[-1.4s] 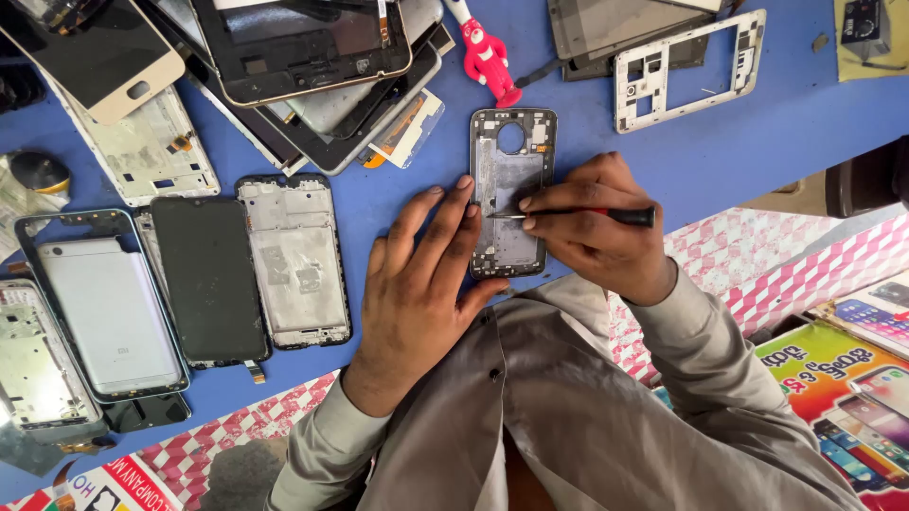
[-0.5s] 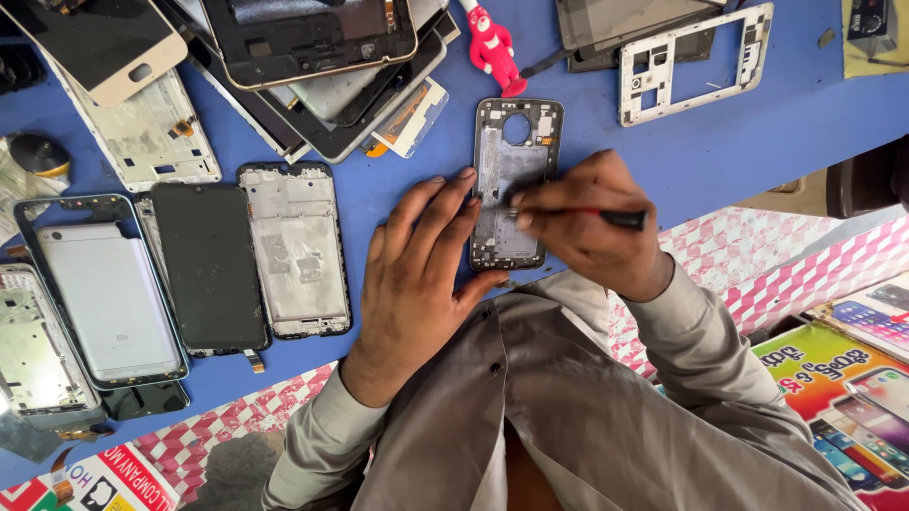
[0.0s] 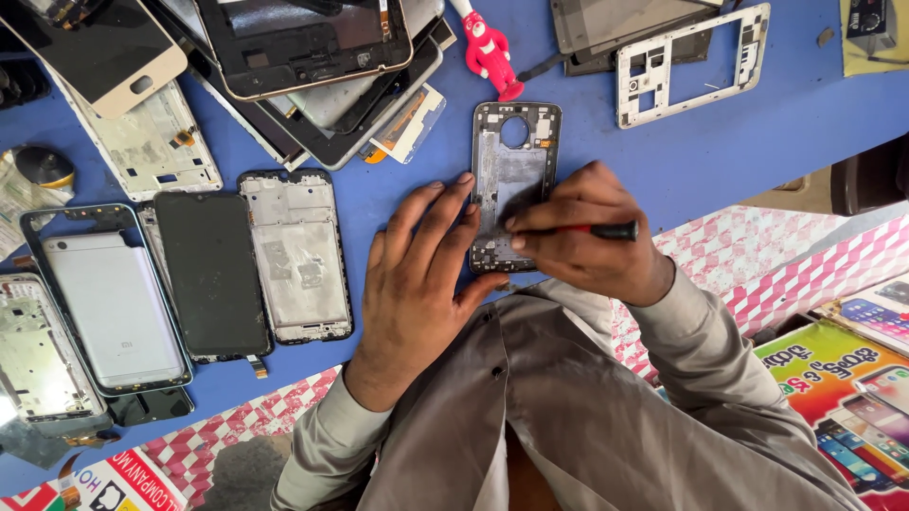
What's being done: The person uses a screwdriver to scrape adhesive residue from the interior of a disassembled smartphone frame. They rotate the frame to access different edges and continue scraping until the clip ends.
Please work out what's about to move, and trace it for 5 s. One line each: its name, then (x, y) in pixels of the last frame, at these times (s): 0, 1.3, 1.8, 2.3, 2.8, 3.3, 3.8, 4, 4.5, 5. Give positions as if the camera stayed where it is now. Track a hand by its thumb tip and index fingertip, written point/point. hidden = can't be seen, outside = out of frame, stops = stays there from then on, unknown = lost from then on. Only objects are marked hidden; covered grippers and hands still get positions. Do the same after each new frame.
red and black screwdriver: (565, 230) (574, 222) (575, 220) (567, 237) (578, 232) (586, 202) (571, 189) (576, 186) (577, 219) (586, 215)
left hand: (507, 280)/(471, 216) (512, 280)/(476, 217) (511, 282)/(476, 219) (511, 282)/(477, 217) (510, 284)/(478, 220) (505, 279)/(475, 216) (494, 261)/(467, 208) (494, 260)/(469, 207) (501, 273)/(474, 227) (502, 274)/(475, 234)
right hand: (521, 252)/(524, 246) (526, 238)/(536, 240) (530, 229)/(539, 230) (525, 255)/(527, 253) (534, 248)/(545, 252) (548, 217)/(549, 220) (543, 208)/(538, 206) (550, 203)/(544, 200) (548, 236)/(546, 240) (552, 237)/(546, 233)

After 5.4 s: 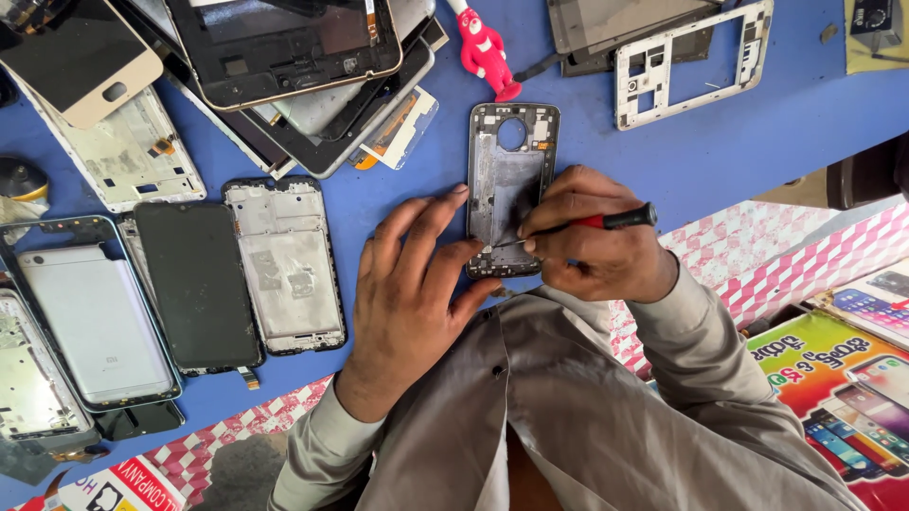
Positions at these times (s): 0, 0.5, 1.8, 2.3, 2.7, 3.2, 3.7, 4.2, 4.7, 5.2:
dark smartphone frame with round camera hole: (511, 189) (512, 190) (517, 198) (515, 197) (516, 198) (520, 199) (521, 198) (524, 201) stops
red and black screwdriver: (577, 227) (573, 235) (583, 203) (584, 214) (586, 216) (572, 219) (580, 221) (591, 226) (586, 247) (585, 245)
left hand: (499, 286)/(470, 245) (499, 286)/(471, 246) (500, 289)/(474, 250) (500, 291)/(474, 251) (501, 291)/(473, 252) (504, 290)/(476, 251) (506, 291)/(477, 252) (509, 291)/(477, 252) (496, 271)/(481, 250) (484, 267)/(480, 265)
right hand: (539, 247)/(537, 247) (541, 251)/(541, 258) (544, 207)/(541, 208) (539, 226)/(539, 225) (539, 220)/(540, 222) (530, 223)/(526, 220) (537, 219)/(530, 216) (539, 231)/(537, 230) (539, 259)/(543, 253) (540, 258)/(543, 251)

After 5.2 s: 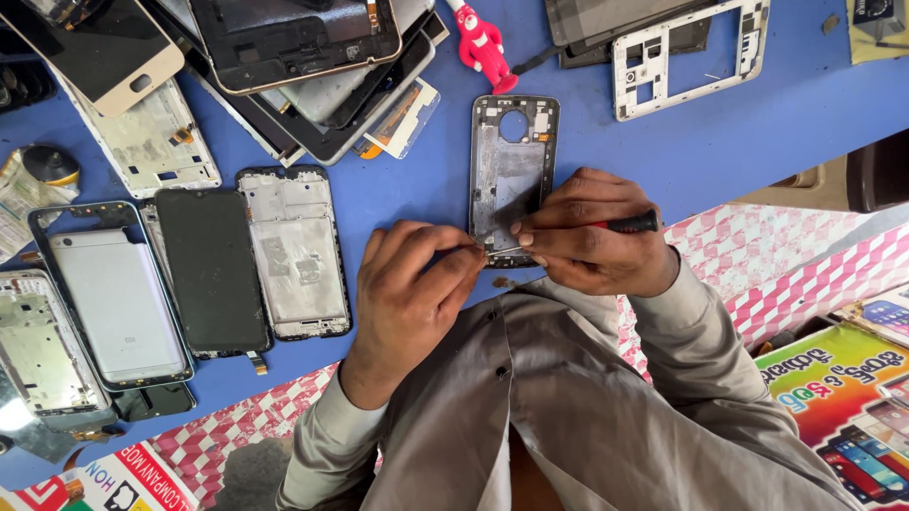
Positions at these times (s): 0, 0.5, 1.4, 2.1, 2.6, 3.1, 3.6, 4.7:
dark smartphone frame with round camera hole: (513, 182) (521, 211) stops
red and black screwdriver: (577, 234) (598, 214) (616, 195) (628, 166) (645, 142) (706, 115) outside outside
left hand: (478, 258)/(473, 255) (434, 260)/(434, 259) (44, 458)/(47, 466) (256, 274)/(212, 264) (225, 240)/(151, 240) (486, 255)/(463, 211) (482, 123)/(488, 99) (481, 122)/(494, 81)
right hand: (533, 249)/(534, 240) (548, 220)/(553, 213) (570, 202)/(580, 187) (597, 164)/(623, 116) (610, 145)/(627, 119) (655, 61)/(683, 81) outside outside

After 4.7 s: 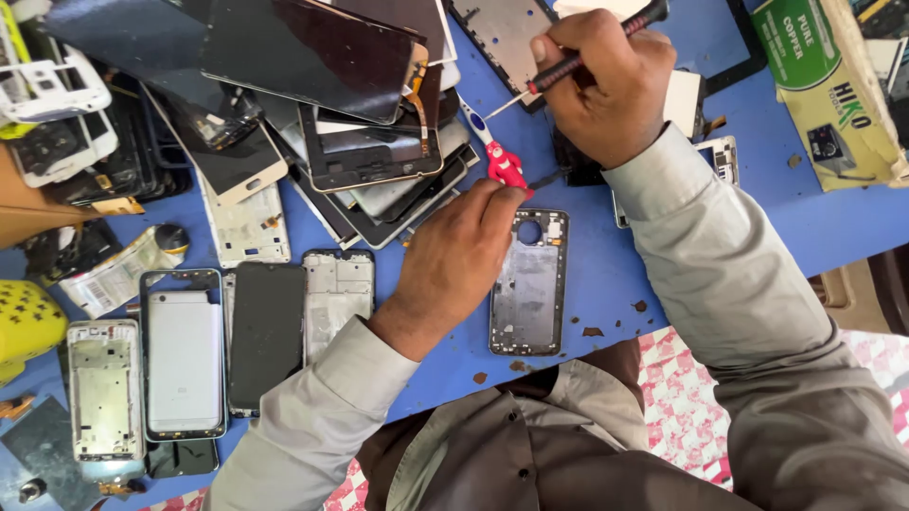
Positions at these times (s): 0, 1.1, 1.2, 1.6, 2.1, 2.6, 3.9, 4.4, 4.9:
dark smartphone frame with round camera hole: (528, 282) (484, 214) (479, 207) (498, 157) (503, 202) (508, 178) (506, 189) stops
red and black screwdriver: (574, 64) (560, 141) (553, 153) (558, 118) (547, 151) (555, 123) (509, 143) (498, 159) (502, 160)
left hand: (511, 224)/(519, 195) (416, 195)/(416, 149) (414, 194)/(413, 151) (467, 204)/(428, 142) (448, 194)/(507, 162) (435, 165)/(493, 138) (434, 171)/(480, 140) (424, 168)/(485, 160) (432, 171)/(486, 164)
right hand: (542, 41)/(560, 56) (522, 190)/(513, 158) (515, 204)/(507, 171) (492, 130)/(510, 97) (482, 176)/(499, 143) (577, 113)/(516, 82) (487, 176)/(525, 102) (481, 195)/(505, 117) (481, 194)/(508, 129)

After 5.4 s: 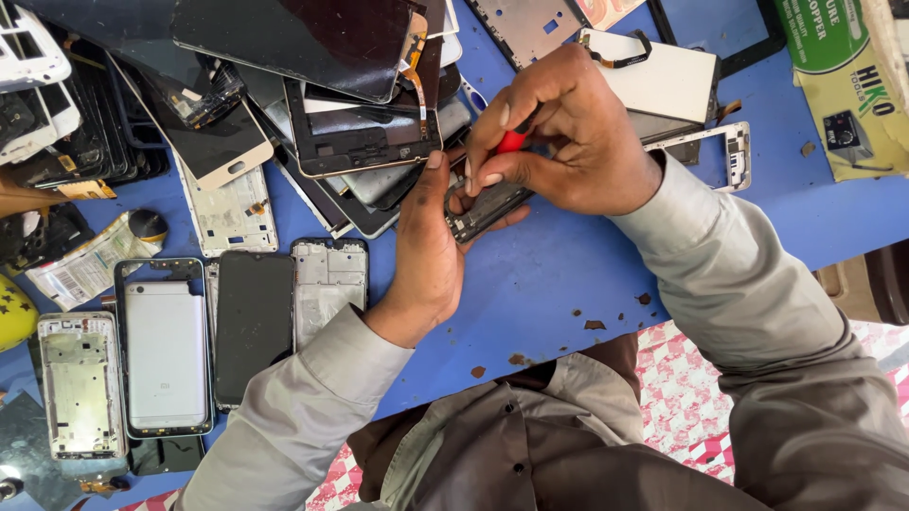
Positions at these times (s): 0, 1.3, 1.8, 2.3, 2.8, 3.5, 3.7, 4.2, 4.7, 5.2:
right hand: (493, 172)/(521, 112) (487, 178)/(512, 127) (485, 172)/(517, 121) (487, 167)/(518, 118) (488, 175)/(515, 130) (485, 176)/(515, 129) (485, 176)/(514, 132) (485, 170)/(523, 121) (484, 176)/(520, 132) (482, 180)/(518, 137)

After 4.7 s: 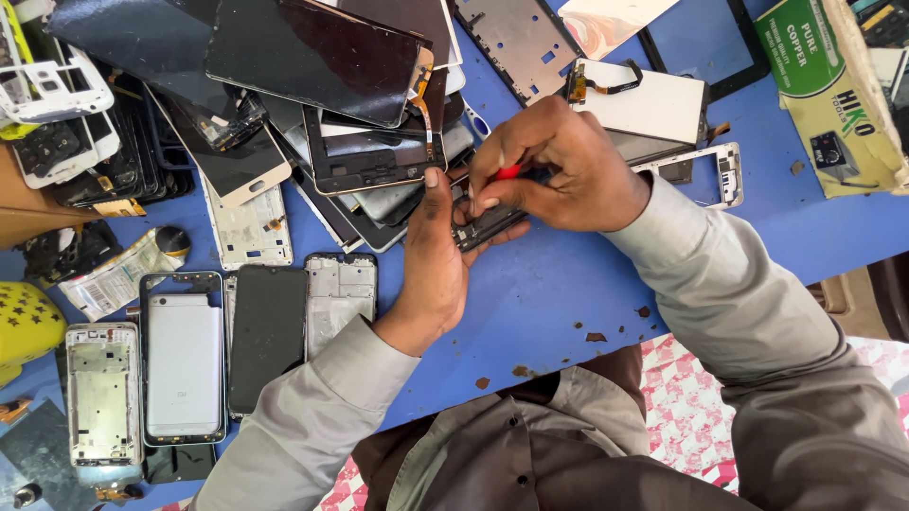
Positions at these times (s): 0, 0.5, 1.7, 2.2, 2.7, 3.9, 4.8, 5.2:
left hand: (426, 172)/(489, 171) (426, 174)/(489, 167) (427, 170)/(493, 167) (433, 171)/(497, 177) (447, 170)/(487, 188) (452, 174)/(495, 181) (447, 174)/(490, 190) (447, 172)/(494, 180)
right hand: (484, 191)/(517, 150) (483, 194)/(515, 154) (498, 190)/(525, 142) (500, 186)/(531, 139) (492, 195)/(515, 148) stops

